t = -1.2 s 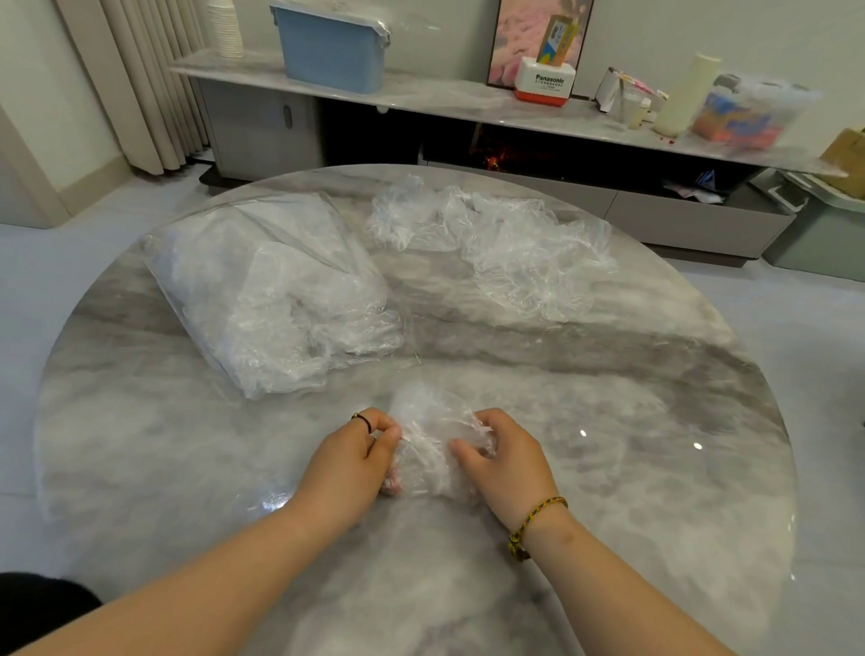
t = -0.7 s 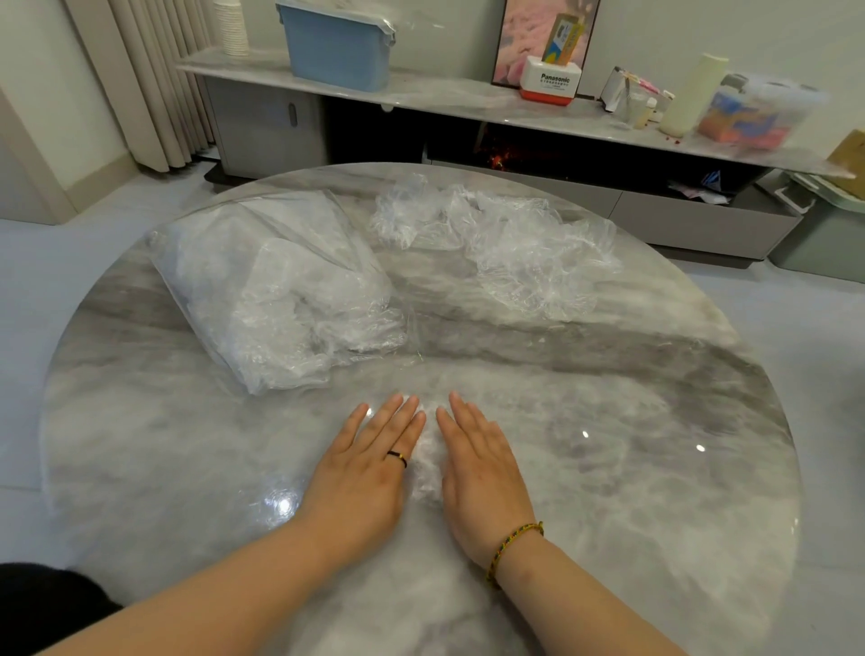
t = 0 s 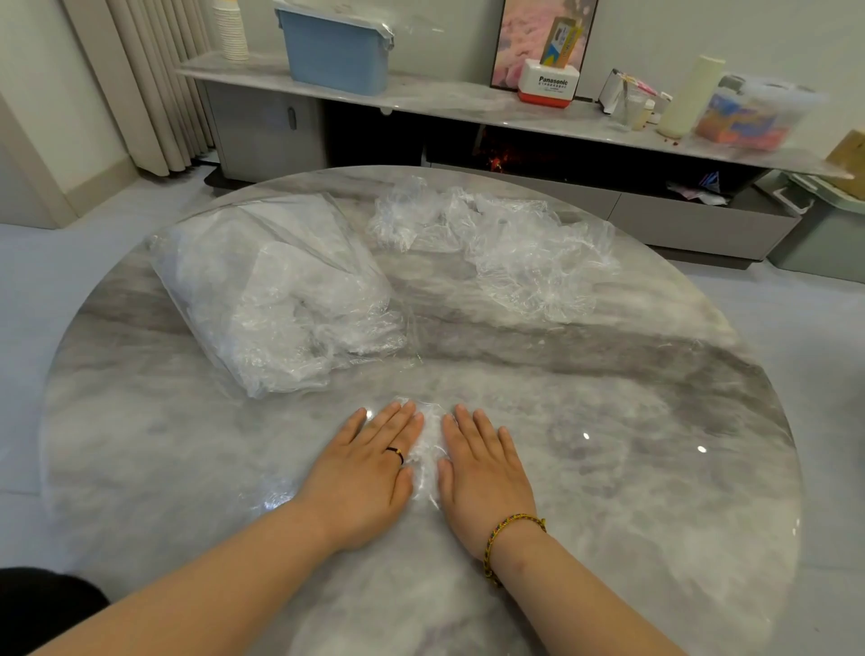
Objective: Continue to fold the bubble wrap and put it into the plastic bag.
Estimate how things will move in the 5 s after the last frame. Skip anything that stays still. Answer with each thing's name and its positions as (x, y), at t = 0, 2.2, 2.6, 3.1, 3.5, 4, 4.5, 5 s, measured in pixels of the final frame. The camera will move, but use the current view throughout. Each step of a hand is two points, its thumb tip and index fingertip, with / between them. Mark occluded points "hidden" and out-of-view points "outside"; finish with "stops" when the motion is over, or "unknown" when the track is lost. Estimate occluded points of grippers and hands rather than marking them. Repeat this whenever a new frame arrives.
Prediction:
large clear plastic bag: (280, 292) (243, 264) (255, 278) (245, 267) (260, 285) stops
clear crinkled plastic wrap: (426, 453) (285, 257) hidden hidden hidden hidden hidden hidden
clear crinkled plastic wrap: hidden hidden hidden hidden hidden (540, 277) (534, 278) (472, 406)
clear crinkled plastic wrap: (531, 253) (531, 253) (531, 253) (531, 253) (531, 253) (531, 253) (531, 253) (480, 317)
clear crinkled plastic wrap: (518, 233) (518, 233) (518, 233) (518, 233) (518, 233) (518, 233) (518, 233) (484, 295)
left hand: (413, 461)/(407, 417) (230, 331)/(238, 274) (214, 322)/(202, 251) (200, 371)/(219, 303) (202, 367)/(218, 315) (364, 403)/(373, 393) (366, 403)/(377, 410) (403, 429)/(405, 412)
right hand: (454, 464)/(444, 393) (277, 232)/(292, 248) (267, 248)/(305, 250) (223, 245)/(227, 270) (264, 263)/(287, 248) (512, 316)/(516, 296) (542, 304)/(529, 304) (454, 464)/(454, 442)

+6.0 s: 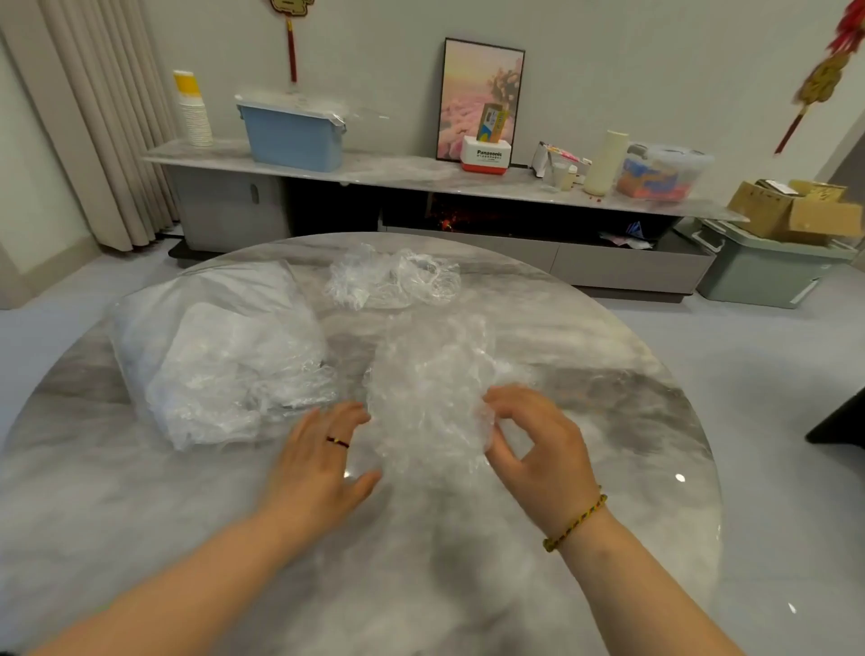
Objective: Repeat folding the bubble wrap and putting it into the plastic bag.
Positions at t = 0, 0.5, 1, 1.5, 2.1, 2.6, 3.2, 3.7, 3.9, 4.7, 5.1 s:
clear crinkled plastic wrap: (430, 413) (330, 561) (339, 547) (350, 522) (365, 537) (372, 534) (364, 534) (338, 557) (318, 586) (368, 538) (379, 541)
left hand: (388, 471)/(375, 414) (256, 576)/(318, 544) (308, 553)/(322, 540) (296, 499)/(288, 517) (359, 494)/(355, 500) (353, 546)/(347, 543) (345, 492)/(351, 461) (283, 476)/(341, 479) (278, 539)/(356, 537) (357, 488)/(353, 474) (371, 511)/(372, 510)
right hand: (481, 416)/(474, 413) (382, 548)/(357, 524) (374, 615)/(360, 568) (421, 490)/(434, 519) (382, 525)/(368, 477) (346, 526)/(374, 507) (332, 581)/(333, 564) (343, 596)/(330, 595) (337, 576)/(339, 596) (405, 508)/(411, 523) (433, 486)/(422, 436)

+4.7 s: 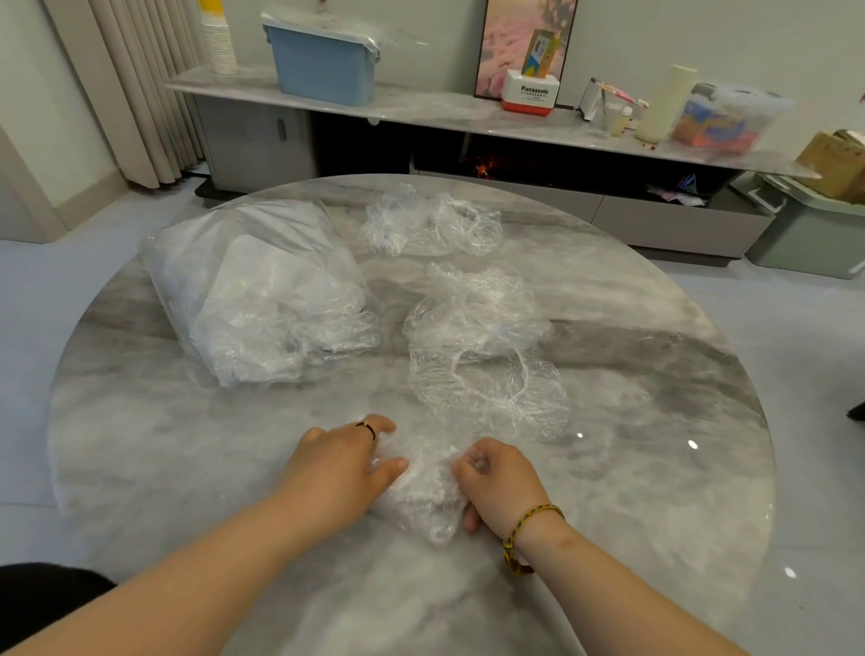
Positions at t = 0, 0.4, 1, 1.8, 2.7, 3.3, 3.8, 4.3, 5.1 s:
clear crinkled plastic wrap: (422, 484) (430, 487) (421, 485) (416, 488) (330, 342) hidden hidden hidden hidden
clear crinkled plastic wrap: (489, 381) (489, 381) (489, 381) (489, 381) (489, 381) (489, 381) (489, 381) (489, 381) (474, 434)
left hand: (409, 435)/(402, 421) (422, 458)/(417, 457) (418, 473)/(399, 488) (412, 471)/(386, 467) (246, 285)/(230, 229) unknown
right hand: (453, 458)/(461, 472) (484, 438)/(472, 388) (428, 461)/(429, 458) (428, 465)/(427, 423) (319, 346)/(315, 334) unknown

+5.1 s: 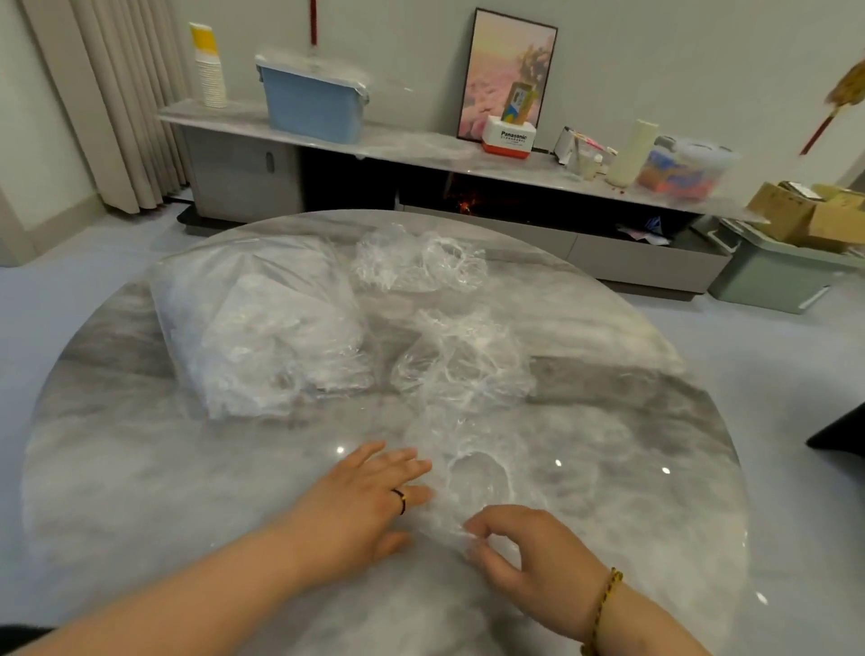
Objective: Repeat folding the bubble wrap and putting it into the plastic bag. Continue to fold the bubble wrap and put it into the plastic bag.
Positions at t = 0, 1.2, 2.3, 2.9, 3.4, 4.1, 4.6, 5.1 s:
clear crinkled plastic wrap: (473, 480) (418, 521) (392, 530) (399, 539) (404, 485) (411, 506) (415, 517) (408, 529)
left hand: (405, 566)/(419, 528) (384, 469)/(373, 455) (404, 534)/(378, 548) (347, 505)/(333, 493) (367, 490)/(349, 504) (365, 558)/(421, 494) (397, 508)/(391, 441) (399, 504)/(405, 471)
right hand: (464, 545)/(442, 532) (457, 485)/(462, 447) (407, 558)/(412, 517) (478, 538)/(485, 534) (374, 577)/(386, 514) (432, 543)/(430, 539) (449, 488)/(454, 459) (406, 537)/(394, 473)

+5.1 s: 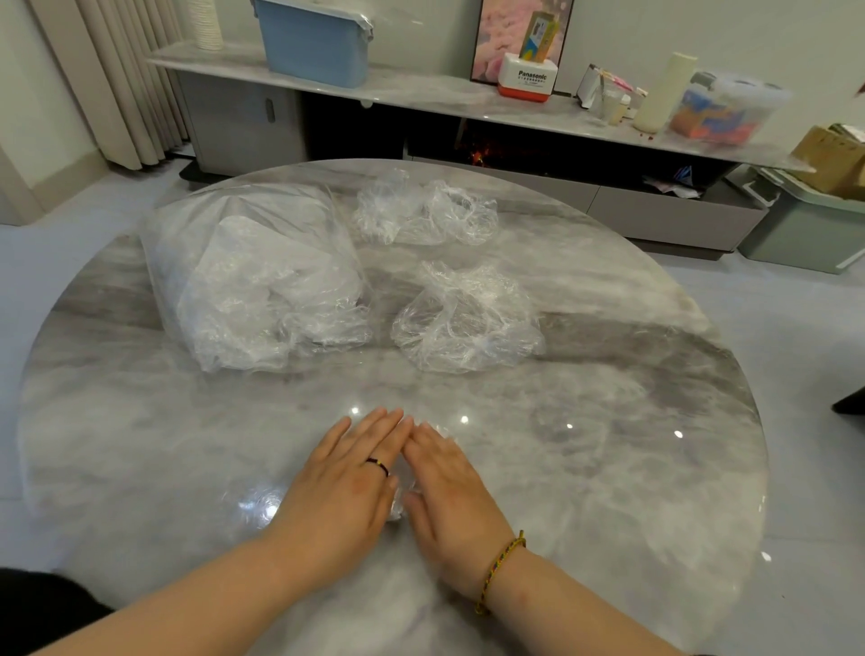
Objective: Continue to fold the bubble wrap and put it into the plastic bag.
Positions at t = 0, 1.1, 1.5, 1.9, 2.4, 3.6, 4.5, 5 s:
large clear plastic bag: (255, 277) (255, 277) (255, 277) (255, 277) (255, 277) (224, 247) (276, 276) (281, 280)
clear crinkled plastic wrap: (403, 480) (399, 476) (403, 479) (408, 481) (425, 472) (158, 201) hidden hidden
left hand: (392, 455)/(400, 423) (403, 485)/(385, 456) (396, 480)/(378, 428) (394, 483)/(393, 466) (298, 339)/(297, 327) (163, 220)/(163, 186) (179, 279)/(185, 263) (321, 315)/(339, 295)
right hand: (399, 488)/(389, 424) (385, 475)/(388, 427) (412, 457)/(420, 400) (397, 475)/(417, 399) (410, 450)/(418, 453) (182, 210)/(165, 201) (231, 245)/(243, 212) (441, 356)/(446, 315)

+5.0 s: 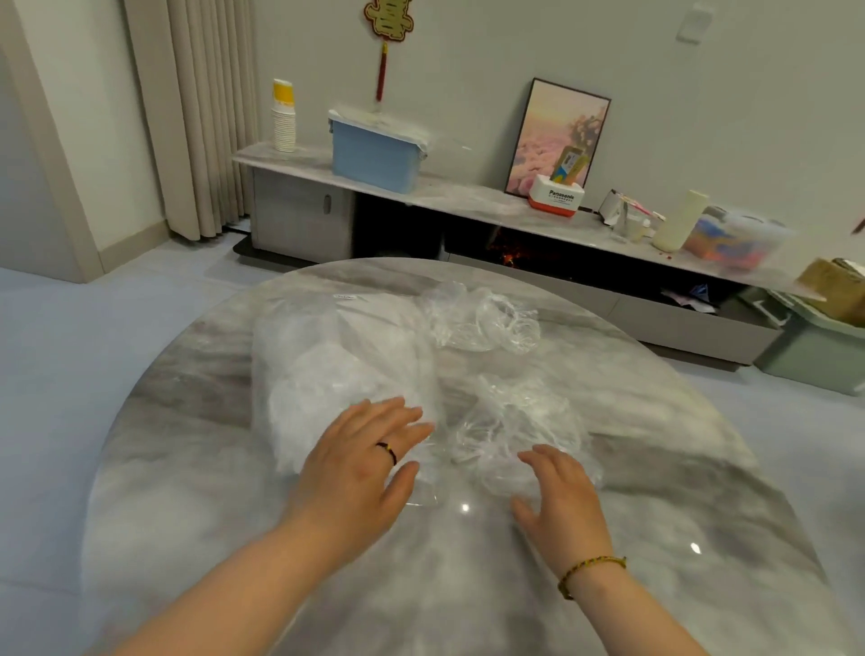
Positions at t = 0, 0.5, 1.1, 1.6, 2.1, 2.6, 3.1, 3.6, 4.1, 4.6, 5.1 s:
clear crinkled plastic wrap: (520, 433) (520, 449) (498, 622) (506, 611) (505, 616) (503, 628) (493, 631) (502, 640) (478, 614) (505, 603) (492, 591)
left hand: (421, 453)/(434, 429) (445, 549)/(419, 573) outside/(493, 552) (461, 634)/(454, 649) (487, 553)/(479, 539) (477, 646)/(477, 597) (490, 621)/(462, 628) (466, 554)/(469, 498) (435, 572)/(434, 524) outside/(514, 580) (490, 587)/(473, 606)
right hand: (508, 486)/(512, 441) (576, 473)/(559, 453) outside outside (554, 589)/(554, 601) (578, 599)/(561, 530) (516, 602)/(507, 599) (585, 631)/(596, 620) outside/(511, 619) (514, 617)/(530, 637) (536, 555)/(539, 555)

